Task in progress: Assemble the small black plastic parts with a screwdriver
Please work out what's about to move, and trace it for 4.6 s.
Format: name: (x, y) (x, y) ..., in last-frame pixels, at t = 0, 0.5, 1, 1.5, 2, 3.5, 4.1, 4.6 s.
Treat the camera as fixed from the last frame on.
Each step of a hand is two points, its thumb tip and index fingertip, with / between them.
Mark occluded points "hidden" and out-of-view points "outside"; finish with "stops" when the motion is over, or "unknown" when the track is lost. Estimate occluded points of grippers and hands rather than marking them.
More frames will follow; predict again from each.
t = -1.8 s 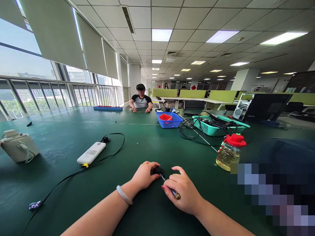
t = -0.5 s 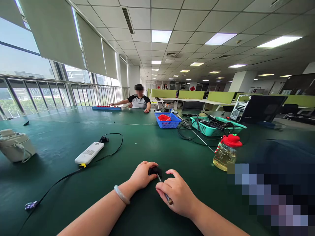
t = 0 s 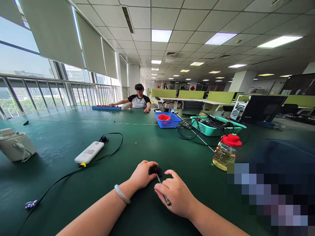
clear-handled screwdriver: (163, 191) (163, 191) (163, 190) (165, 184) (174, 169) (173, 167) (172, 170) (174, 166)
black plastic base: (159, 172) (159, 172) (159, 171) (158, 169) (159, 169) (160, 165) stops
right hand: (159, 187)/(157, 193) (160, 187)/(157, 192) (159, 186)/(157, 191) (162, 181)/(159, 185) (168, 166)/(170, 172) (173, 161)/(170, 167) (168, 167)/(167, 170) (173, 163)/(175, 156)

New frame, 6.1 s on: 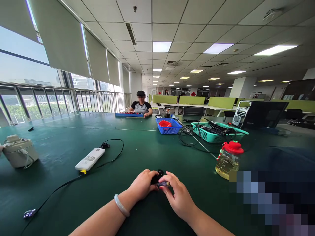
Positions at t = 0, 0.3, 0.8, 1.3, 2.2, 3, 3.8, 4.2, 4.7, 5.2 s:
clear-handled screwdriver: (163, 184) (164, 184) (167, 177) (177, 169) (175, 169) (171, 172) (175, 172) (174, 174) stops
black plastic cover: (155, 180) (155, 179) (156, 180) (155, 179) (155, 180) (154, 177) (139, 180) (90, 183) (80, 179) (68, 186)
black plastic base: (160, 173) (160, 173) (160, 173) (160, 173) (160, 173) (157, 176) (143, 183) (94, 183) (84, 179) (75, 191)
left hand: (159, 187)/(159, 176) (159, 187)/(159, 179) (158, 186)/(161, 175) (151, 172)/(157, 162) (154, 176)/(155, 165) (158, 180)/(159, 169) (142, 182)/(144, 180) (93, 184)/(97, 180) (82, 179)/(88, 172) (74, 180)/(77, 175)
right hand: (163, 185)/(159, 183) (166, 185)/(162, 183) (166, 177)/(164, 176) (179, 169)/(179, 166) (175, 168)/(175, 168) (172, 171)/(173, 170) (177, 169)/(178, 168) (176, 170)/(177, 169) stops

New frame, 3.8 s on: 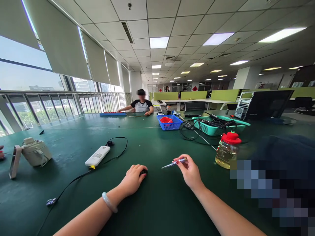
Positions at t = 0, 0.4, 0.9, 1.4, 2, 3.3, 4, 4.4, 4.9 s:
black plastic cover: (143, 172) (100, 176) (90, 173) (81, 179) stops
black plastic base: (146, 172) (103, 176) (94, 172) (88, 182) stops
left hand: (145, 173)/(148, 172) (102, 177)/(105, 174) (92, 173)/(97, 167) (86, 174)/(88, 170) (82, 174)/(85, 170) (84, 177)/(91, 173) (86, 177)/(89, 176) stops

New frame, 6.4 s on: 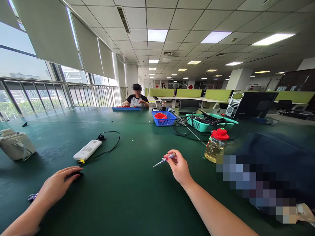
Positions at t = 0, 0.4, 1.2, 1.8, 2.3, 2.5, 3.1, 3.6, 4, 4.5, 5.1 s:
black plastic cover: (73, 174) (72, 175) (69, 178) (68, 171) (81, 174) stops
black plastic base: (79, 176) (79, 177) (81, 178) (81, 178) (85, 178) (85, 177) stops
left hand: (77, 173)/(80, 169) (79, 174)/(81, 170) (76, 177)/(66, 186) (71, 172)/(71, 165) (81, 177)/(86, 167) (82, 177)/(89, 167) (81, 177)/(90, 166) (80, 177)/(88, 167) (81, 178)/(89, 167) stops

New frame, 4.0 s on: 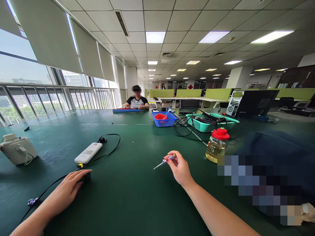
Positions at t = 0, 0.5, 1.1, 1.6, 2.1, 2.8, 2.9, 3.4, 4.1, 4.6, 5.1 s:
clear-handled screwdriver: (165, 162) (164, 161) (165, 161) (165, 162) (165, 162) (165, 162) (165, 162) (165, 162) (170, 167) (162, 180) (157, 185)
black plastic cover: (85, 176) (85, 176) (84, 177) (82, 175) (80, 177) (80, 180) (81, 180) (124, 171) (149, 167) stops
black plastic base: (87, 180) (87, 180) (88, 179) (85, 178) (83, 180) (85, 180) (86, 180) (127, 174) (152, 169) stops
left hand: (82, 181)/(90, 170) (83, 182)/(90, 170) (84, 181)/(89, 169) (81, 180)/(87, 167) (83, 178)/(84, 167) (87, 180)/(85, 174) (87, 179)/(84, 173) (122, 173)/(129, 168) (150, 171)/(153, 161) (150, 171)/(152, 165) (150, 172)/(153, 165)
right hand: (166, 158)/(167, 156) (166, 158)/(167, 156) (166, 158)/(167, 156) (166, 158)/(167, 156) (166, 158)/(167, 156) (166, 158)/(167, 156) (166, 158)/(167, 156) (163, 163)/(162, 160) (165, 160)/(166, 171) (157, 177)/(159, 183) (154, 183)/(154, 186)

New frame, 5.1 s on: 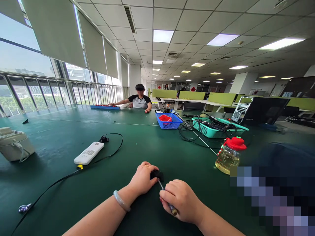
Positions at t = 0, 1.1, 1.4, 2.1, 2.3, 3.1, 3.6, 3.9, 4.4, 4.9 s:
clear-handled screwdriver: (168, 198) (174, 187) (174, 186) (168, 198) (165, 204) (168, 201) (168, 199) (168, 197) stops
right hand: (165, 195)/(163, 200) (167, 186)/(170, 192) (167, 184)/(171, 190) (164, 197)/(166, 200) (161, 205)/(165, 207) (156, 214)/(165, 202) (157, 205)/(165, 202) (160, 197)/(166, 199) (161, 195)/(166, 200) (163, 193)/(167, 199)

